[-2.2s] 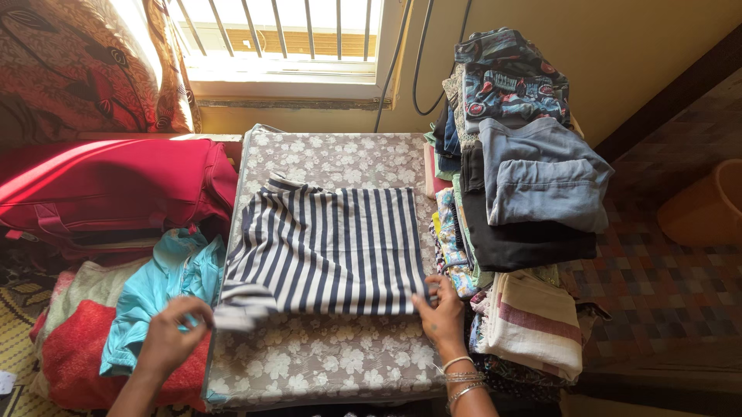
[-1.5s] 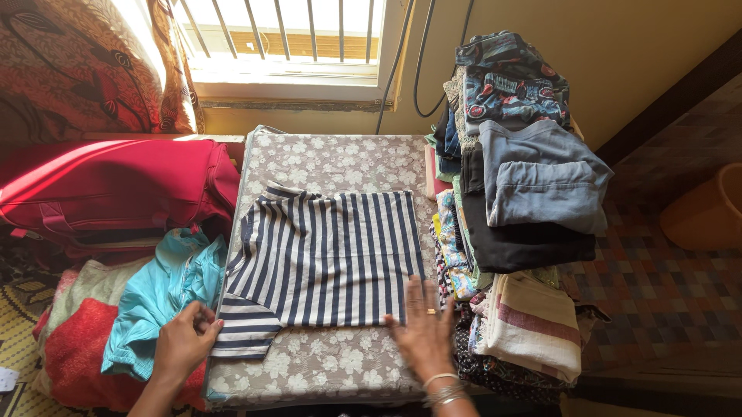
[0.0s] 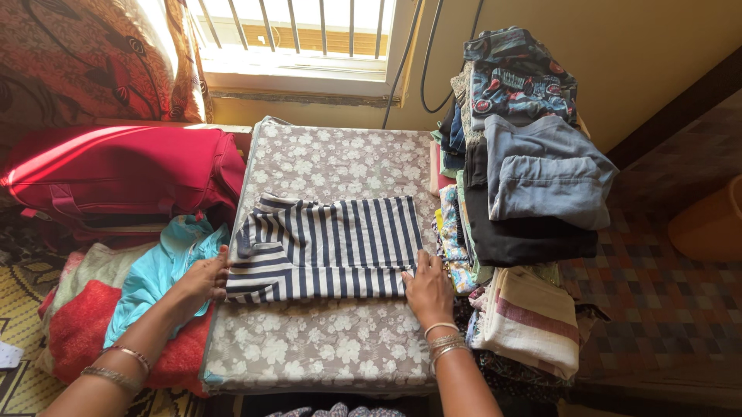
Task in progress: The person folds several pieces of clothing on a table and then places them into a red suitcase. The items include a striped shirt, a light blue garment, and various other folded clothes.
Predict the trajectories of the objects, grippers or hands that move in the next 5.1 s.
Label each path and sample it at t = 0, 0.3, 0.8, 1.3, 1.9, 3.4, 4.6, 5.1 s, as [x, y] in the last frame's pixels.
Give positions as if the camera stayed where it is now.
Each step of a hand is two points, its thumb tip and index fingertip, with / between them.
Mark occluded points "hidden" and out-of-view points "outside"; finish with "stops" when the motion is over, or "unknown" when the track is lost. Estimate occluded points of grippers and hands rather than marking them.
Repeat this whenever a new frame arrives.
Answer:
navy and white striped shirt: [327, 250] [328, 255] [335, 259] [323, 262] [331, 283] [330, 280] stops
left hand: [228, 249]/[242, 266] [240, 288]/[233, 276] [293, 319]/[289, 278] [267, 234]/[268, 223] [259, 264]/[255, 272] [252, 310]/[242, 307] [261, 284]/[258, 284] [237, 272]/[237, 264]
right hand: [405, 275]/[421, 258] [427, 271]/[428, 262] [353, 290]/[367, 254] [394, 220]/[381, 192] [392, 266]/[388, 266] [323, 283]/[325, 253] [280, 290]/[275, 292] [253, 287]/[261, 286]

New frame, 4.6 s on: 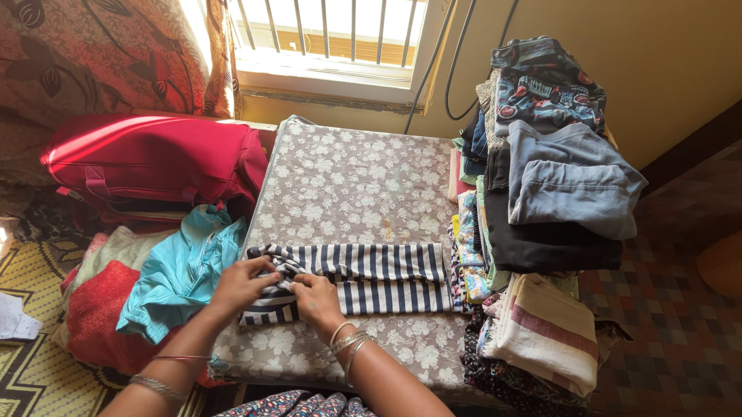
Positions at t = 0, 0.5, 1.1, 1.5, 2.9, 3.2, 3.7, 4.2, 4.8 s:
navy and white striped shirt: [345, 279] [347, 280] [344, 282] [342, 285] [329, 283] [329, 282] [326, 286] [317, 283] [364, 274]
left hand: [276, 278]/[273, 279] [255, 265]/[256, 257] [218, 263]/[219, 260] [306, 290]/[288, 252] [321, 265]/[330, 273] [307, 275]/[309, 270] [292, 265]/[306, 276] [300, 287]/[276, 274] [308, 281]/[319, 295]
right hand: [294, 285]/[289, 287] [269, 279]/[276, 279] [382, 278]/[408, 254] [333, 280]/[352, 249] [357, 283]/[372, 246] [379, 282]/[404, 272] [367, 276]/[378, 262] [317, 308]/[330, 272] [373, 279]/[369, 255]

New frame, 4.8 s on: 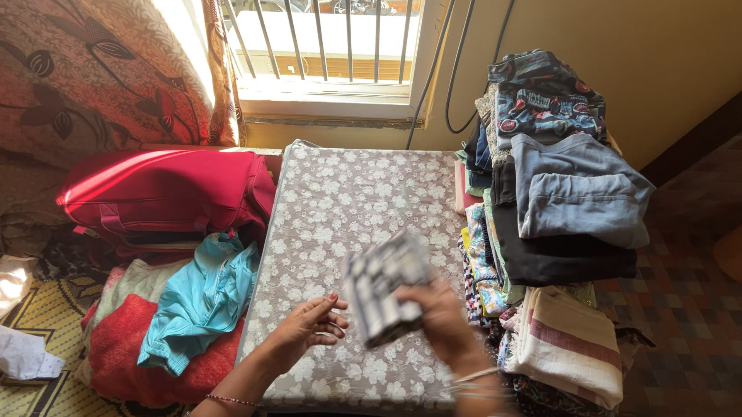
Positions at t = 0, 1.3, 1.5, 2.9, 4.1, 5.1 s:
navy and white striped shirt: [387, 287] [577, 166] stops
light blue garment: [201, 299] [212, 290] [215, 293] [360, 253] [353, 306] [370, 293]
left hand: [331, 299]/[343, 312] [205, 339]/[203, 330] [200, 289]/[188, 295] [354, 245]/[346, 185] [336, 304]/[326, 294] [297, 335]/[288, 313]
right hand: [397, 292]/[390, 269] [406, 285]/[409, 256] [393, 297]/[398, 265] [372, 195]/[381, 205] [398, 252]/[390, 216] [323, 281]/[352, 262]

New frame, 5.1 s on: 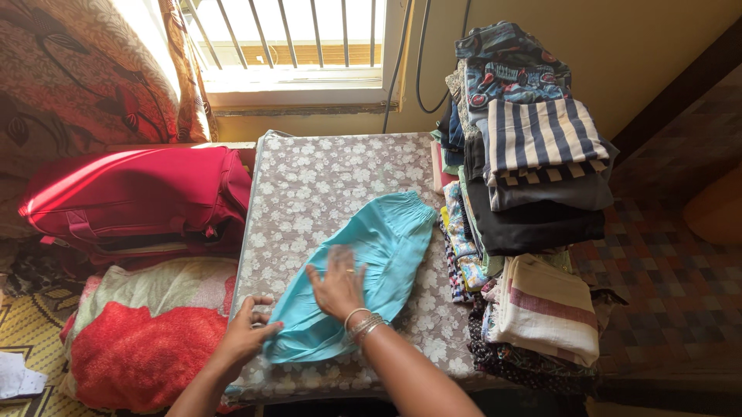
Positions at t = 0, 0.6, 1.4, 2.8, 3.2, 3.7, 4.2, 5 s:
light blue garment: [354, 276] [349, 276] [366, 263] [361, 267] [374, 271] [364, 272] [460, 273] [567, 298]
left hand: [284, 322]/[273, 302] [270, 318]/[264, 293] [302, 299]/[333, 281] [331, 256]/[319, 251] [350, 279]/[353, 251] [345, 282]/[323, 256] [416, 256]/[429, 253] [525, 261]/[515, 274]
right hand: [306, 268]/[335, 247] [281, 351]/[287, 304] [335, 308]/[350, 268] [394, 254]/[413, 246] [349, 278]/[360, 246] [365, 281]/[417, 241] [477, 270]/[495, 245] [557, 268]/[596, 250]

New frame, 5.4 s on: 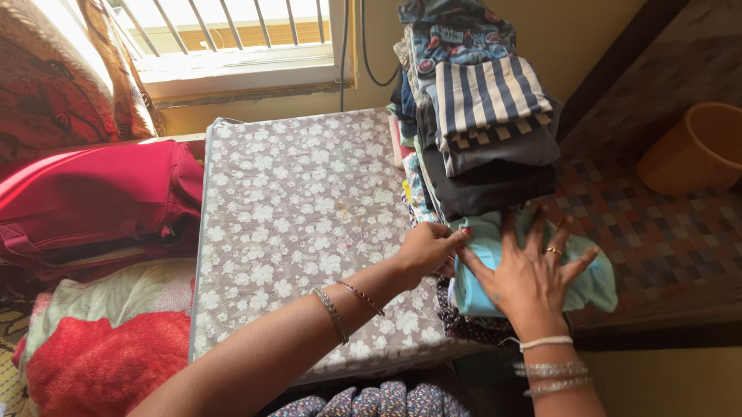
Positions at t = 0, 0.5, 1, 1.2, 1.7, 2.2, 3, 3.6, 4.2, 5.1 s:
red duffel suitcase: [95, 208] [95, 208] [95, 208] [95, 208] [68, 207] [71, 203] [48, 186] [187, 204] [178, 241] [232, 236]
left hand: [467, 229]/[461, 252] [446, 243]/[444, 254] [272, 191]/[277, 195] [210, 187]/[207, 189] [154, 196]/[157, 221] [142, 209]/[156, 214] outside [156, 41]/[161, 54] [229, 211]/[224, 202] [188, 221]/[191, 177]
right hand: [461, 249]/[507, 201] [459, 244]/[518, 206] [371, 265]/[388, 228] [333, 301]/[340, 266] [343, 296]/[354, 259] [333, 292]/[350, 253] [319, 292]/[336, 232] [289, 301]/[289, 243] [284, 255]/[287, 214] [324, 230]/[316, 214]

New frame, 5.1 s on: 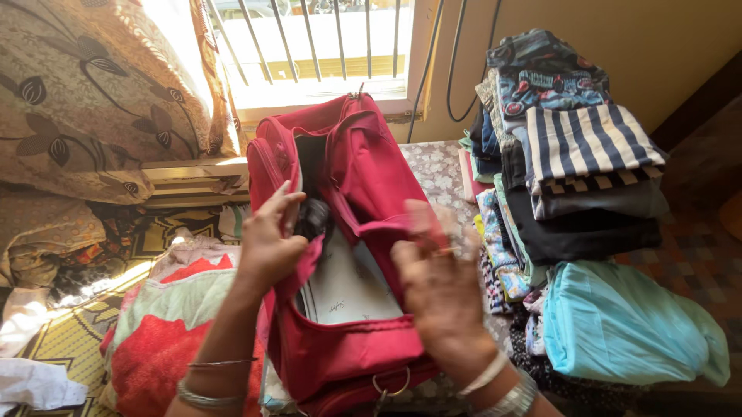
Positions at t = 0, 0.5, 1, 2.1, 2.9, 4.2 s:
red duffel suitcase: [345, 255] [360, 255] [364, 250] [356, 250] [357, 260] [358, 260]
left hand: [296, 237]/[299, 196] [293, 257]/[311, 236] [325, 302]/[303, 271] [168, 276]/[188, 261] [216, 269]/[129, 272] [340, 207]/[329, 204]
right hand: [426, 256]/[418, 239] [408, 303]/[359, 267] [422, 293]/[393, 253] [439, 307]/[403, 270] [403, 314]/[399, 281] [403, 319]/[399, 292]

